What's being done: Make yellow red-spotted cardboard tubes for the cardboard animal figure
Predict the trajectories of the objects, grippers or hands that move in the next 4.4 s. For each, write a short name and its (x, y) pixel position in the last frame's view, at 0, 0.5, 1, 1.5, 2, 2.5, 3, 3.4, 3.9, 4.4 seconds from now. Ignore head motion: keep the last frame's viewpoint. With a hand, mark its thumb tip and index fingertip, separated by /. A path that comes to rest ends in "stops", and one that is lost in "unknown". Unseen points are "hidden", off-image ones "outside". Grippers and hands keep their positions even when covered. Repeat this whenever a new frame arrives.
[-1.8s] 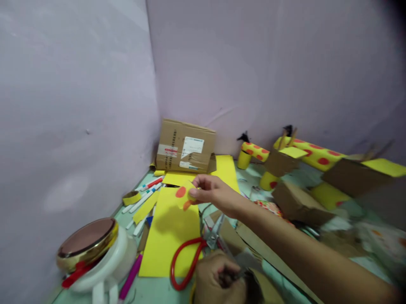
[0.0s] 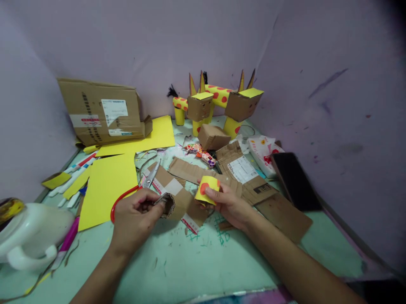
yellow tube with red spots: (207, 191) (188, 245) (189, 208) (198, 223) (198, 222) (198, 222) (188, 190) (184, 188) (190, 176) (189, 172)
brown corrugated cardboard strip for rolling: (173, 205) (156, 199) (161, 210) (176, 223) (180, 225) (180, 224) (173, 205) (168, 199) (158, 189) (162, 188)
left hand: (166, 201)/(161, 205) (145, 197)/(142, 196) (157, 202)/(154, 209) (170, 216)/(168, 222) (173, 220)/(170, 226) (173, 219)/(170, 227) (165, 190)/(160, 197) (160, 186)/(157, 192) (149, 178)/(147, 186) (153, 178)/(147, 187)
right hand: (203, 189)/(199, 186) (194, 290)/(175, 240) (182, 222)/(179, 196) (188, 236)/(189, 215) (194, 233)/(190, 218) (193, 231)/(190, 217) (174, 190)/(175, 187) (186, 171)/(176, 181) (195, 161)/(179, 174) (187, 180)/(188, 166)

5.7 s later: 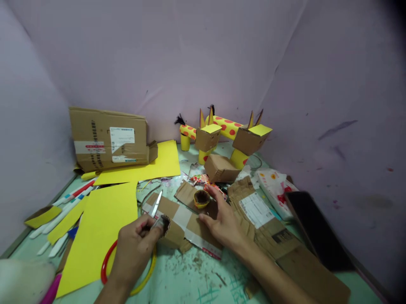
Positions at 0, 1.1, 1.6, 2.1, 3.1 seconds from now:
yellow tube with red spots: (202, 200) (204, 270) (205, 274) (205, 273) (202, 276)
brown corrugated cardboard strip for rolling: (172, 233) (182, 268) (184, 273) (185, 272) (181, 290)
left hand: (164, 223)/(157, 237) (174, 259)/(166, 274) (178, 264)/(171, 280) (181, 264)/(171, 282) (178, 255)/(168, 278)
right hand: (202, 214)/(206, 186) (199, 282)/(199, 259) (205, 283)/(196, 260) (201, 283)/(196, 256) (197, 270)/(189, 270)

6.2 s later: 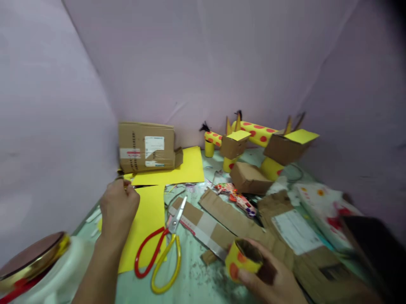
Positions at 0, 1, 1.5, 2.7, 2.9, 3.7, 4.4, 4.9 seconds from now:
yellow tube with red spots: hidden (243, 236) (249, 232) (245, 242) (245, 242) (243, 247) (223, 256) (224, 253)
short plain yellow cardboard ring: hidden (226, 254) (236, 263) (224, 249) (224, 250) (228, 266) (252, 261) (253, 259)

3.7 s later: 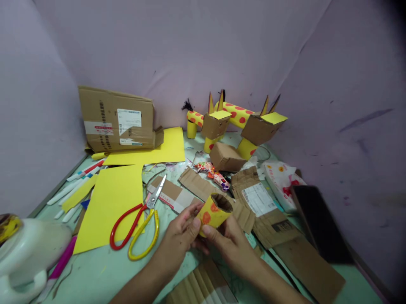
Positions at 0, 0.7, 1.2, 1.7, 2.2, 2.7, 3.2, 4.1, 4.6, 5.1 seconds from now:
yellow tube with red spots: (214, 213) (195, 221) (196, 219) (193, 218) (188, 220) (187, 221) (187, 220) (187, 232) (183, 228) (184, 236)
short plain yellow cardboard ring: (199, 228) (217, 221) (216, 221) (212, 219) (207, 223) (210, 225) (211, 224) (207, 228) (201, 225) (205, 234)
left hand: (202, 217)/(200, 203) (200, 229)/(195, 210) (202, 226)/(194, 210) (196, 226)/(188, 208) (194, 220)/(187, 208) (195, 221)/(189, 204) (196, 220)/(189, 201) (192, 213)/(193, 216) (189, 211)/(189, 217) (187, 220)/(187, 224)

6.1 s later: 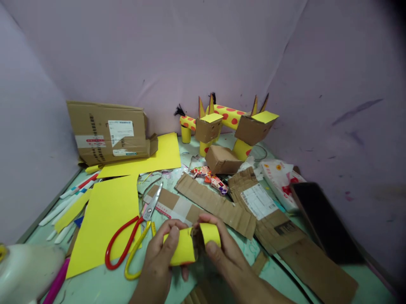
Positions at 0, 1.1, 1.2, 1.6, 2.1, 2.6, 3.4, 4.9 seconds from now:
yellow tube with red spots: (181, 247) (178, 240) (178, 241) (179, 239) (173, 239) (176, 239) (181, 248) (182, 228)
short plain yellow cardboard ring: (209, 237) (212, 227) (212, 227) (213, 227) (213, 228) (211, 229) (204, 245) (214, 223)
left hand: (180, 226)/(184, 230) (176, 221)/(184, 221) (177, 221)/(185, 219) (175, 219)/(184, 217) (171, 219)/(178, 227) (171, 219)/(178, 224) (182, 229)/(186, 232) (179, 228)/(178, 221)
right hand: (210, 239)/(200, 218) (218, 211)/(201, 215) (218, 210)/(201, 214) (218, 209)/(202, 214) (217, 208)/(203, 215) (220, 213)/(203, 214) (197, 263)/(198, 231) (204, 233)/(207, 212)

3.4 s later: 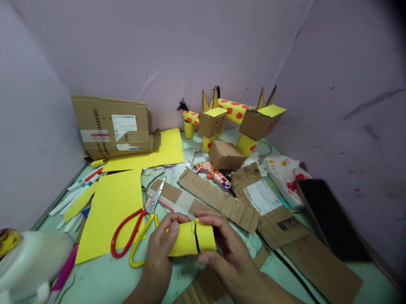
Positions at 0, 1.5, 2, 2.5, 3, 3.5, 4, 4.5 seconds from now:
yellow tube with red spots: (183, 239) (184, 220) (187, 220) (187, 221) (185, 223) (185, 229) (184, 231) (185, 234)
short plain yellow cardboard ring: (206, 236) (216, 216) (210, 220) (210, 221) (208, 226) (205, 226) (205, 228) (205, 231)
left hand: (184, 221)/(188, 224) (181, 220)/(180, 214) (190, 226)/(187, 215) (192, 230)/(191, 214) (185, 225)/(189, 215) (188, 227)/(171, 240) (192, 232)/(180, 224) (184, 234)/(183, 217)
right hand: (198, 253)/(200, 223) (206, 226)/(209, 205) (210, 230)/(207, 202) (212, 234)/(208, 203) (206, 240)/(204, 211) (206, 221)/(196, 217) (205, 221)/(193, 220) (203, 224)/(190, 225)

